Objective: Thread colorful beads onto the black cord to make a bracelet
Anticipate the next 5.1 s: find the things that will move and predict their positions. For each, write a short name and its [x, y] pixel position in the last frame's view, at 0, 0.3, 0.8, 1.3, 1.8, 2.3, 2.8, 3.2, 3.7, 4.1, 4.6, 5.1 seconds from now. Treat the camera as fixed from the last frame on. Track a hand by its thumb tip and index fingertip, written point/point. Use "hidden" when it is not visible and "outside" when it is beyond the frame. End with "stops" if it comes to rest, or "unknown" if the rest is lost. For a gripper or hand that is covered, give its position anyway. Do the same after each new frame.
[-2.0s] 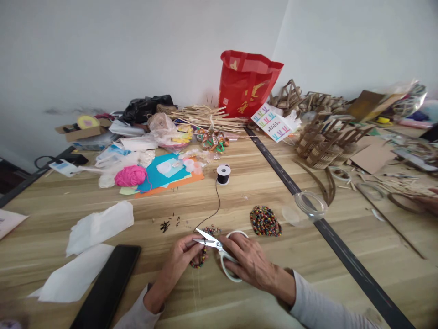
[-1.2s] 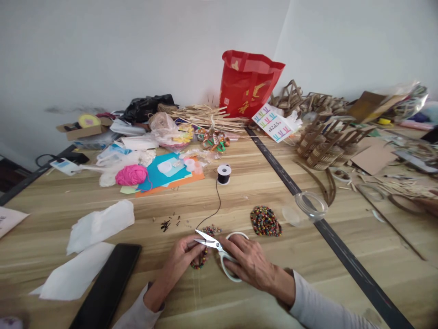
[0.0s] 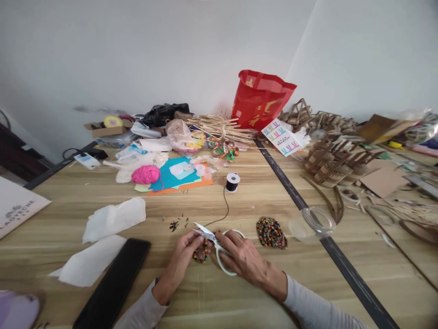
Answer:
white-handled scissors: [217, 244] [207, 235] [214, 229] [226, 239] [226, 241] [222, 242] [218, 238] [208, 232] [214, 225] [228, 252] [215, 282] [216, 281]
colorful beaded bracelet: [202, 251] [198, 244] [194, 246] [194, 245] [197, 248] [199, 250] [197, 248] [190, 244] [190, 242] [181, 231] [206, 241] [229, 252]
left hand: [209, 236]/[209, 241] [199, 231]/[199, 231] [196, 229]/[199, 229] [197, 231]/[201, 224] [201, 234]/[205, 228] [204, 236]/[208, 231] [200, 233]/[205, 225] [194, 227]/[197, 221] [192, 226]/[194, 223] [189, 226]/[188, 224] [208, 240]/[207, 236] [228, 253]/[225, 250]
right hand: [221, 254]/[214, 237] [211, 242]/[206, 235] [213, 237]/[210, 227] [230, 252]/[223, 244] [230, 255]/[222, 244] [225, 254]/[215, 244] [219, 250]/[213, 241] [210, 240]/[205, 232] [212, 233]/[209, 227] [233, 260]/[223, 251] [225, 278]/[219, 267] [238, 251]/[235, 250]

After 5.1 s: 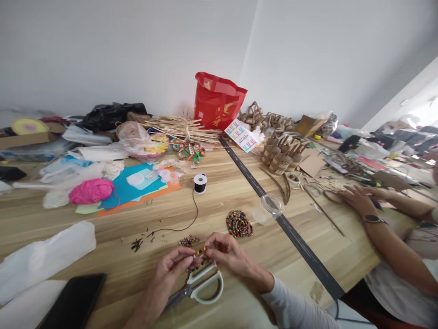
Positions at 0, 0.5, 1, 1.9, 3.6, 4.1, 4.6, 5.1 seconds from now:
colorful beaded bracelet: [198, 257] [236, 229] [237, 227] [238, 224] hidden hidden hidden hidden
left hand: [197, 259]/[195, 255] [175, 246]/[174, 244] [173, 246]/[173, 245] [172, 247]/[176, 247] [179, 252]/[188, 236] [177, 252]/[184, 237] [173, 248]/[178, 235] [165, 230]/[168, 234]
right hand: [206, 253]/[204, 253] [237, 230]/[233, 231] unknown

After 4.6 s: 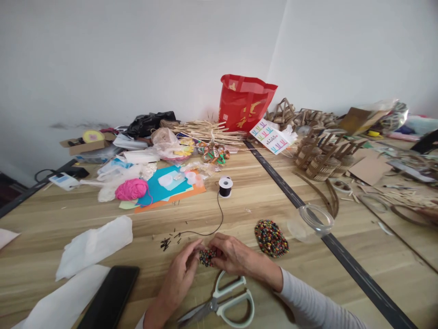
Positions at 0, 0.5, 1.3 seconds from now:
black cord: [214, 231] [206, 234] [218, 209]
left hand: [199, 253]/[203, 240] [191, 233]/[194, 237] [208, 234]/[209, 221]
right hand: [214, 260]/[210, 255] [222, 230]/[216, 231] [215, 228]/[214, 230]

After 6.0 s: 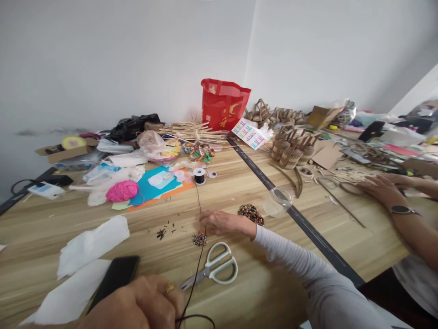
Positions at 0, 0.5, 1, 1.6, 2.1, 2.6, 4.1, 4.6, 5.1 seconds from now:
black cord: hidden [206, 246] [202, 246] [206, 243] [227, 226] [218, 215] [217, 215] [227, 227] [226, 226]

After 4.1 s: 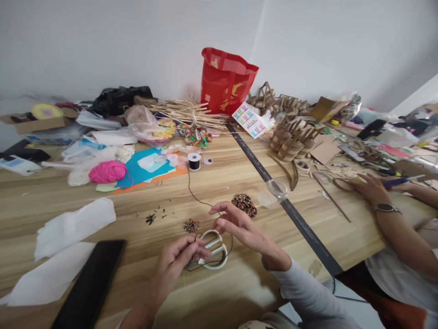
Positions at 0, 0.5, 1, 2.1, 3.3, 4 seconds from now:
white-handled scissors: [203, 256] [203, 256] [195, 257] [187, 297] stops
black cord: [209, 205] [220, 217] [219, 216] [215, 210] stops
left hand: [201, 243]/[206, 248] [194, 237]/[202, 238] [197, 238]/[203, 240] [185, 231]/[190, 231] [192, 242]/[198, 242] [192, 242]/[189, 245]
right hand: [218, 223]/[212, 213] [209, 305]/[197, 293] [210, 263]/[194, 258] [204, 254]/[203, 255] [195, 251]/[198, 243] [209, 247]/[212, 247]

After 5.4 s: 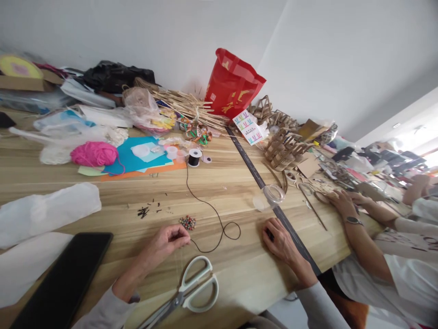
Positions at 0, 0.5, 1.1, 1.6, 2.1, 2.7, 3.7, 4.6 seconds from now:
black cord: [222, 227] [222, 225] [219, 225] [222, 226] [213, 210] [217, 212] [224, 212] [219, 202]
pile of beaded bracelets: [272, 238] [287, 246] stops
clear plastic container: [270, 196] [270, 196] [275, 202] [289, 216] stops
left hand: [191, 239]/[188, 244] [190, 238]/[187, 244] [189, 238]/[187, 243] [191, 237]/[187, 242] [189, 235]/[186, 240] [192, 238]/[190, 237] [190, 240]/[187, 247] [185, 230]/[185, 234]
right hand: [265, 232]/[264, 235] [272, 217]/[281, 204] [269, 203]/[292, 189] [286, 213]/[313, 200] [187, 245]/[190, 231] [192, 237]/[194, 240] [240, 191]/[239, 199] [196, 228]/[195, 232]

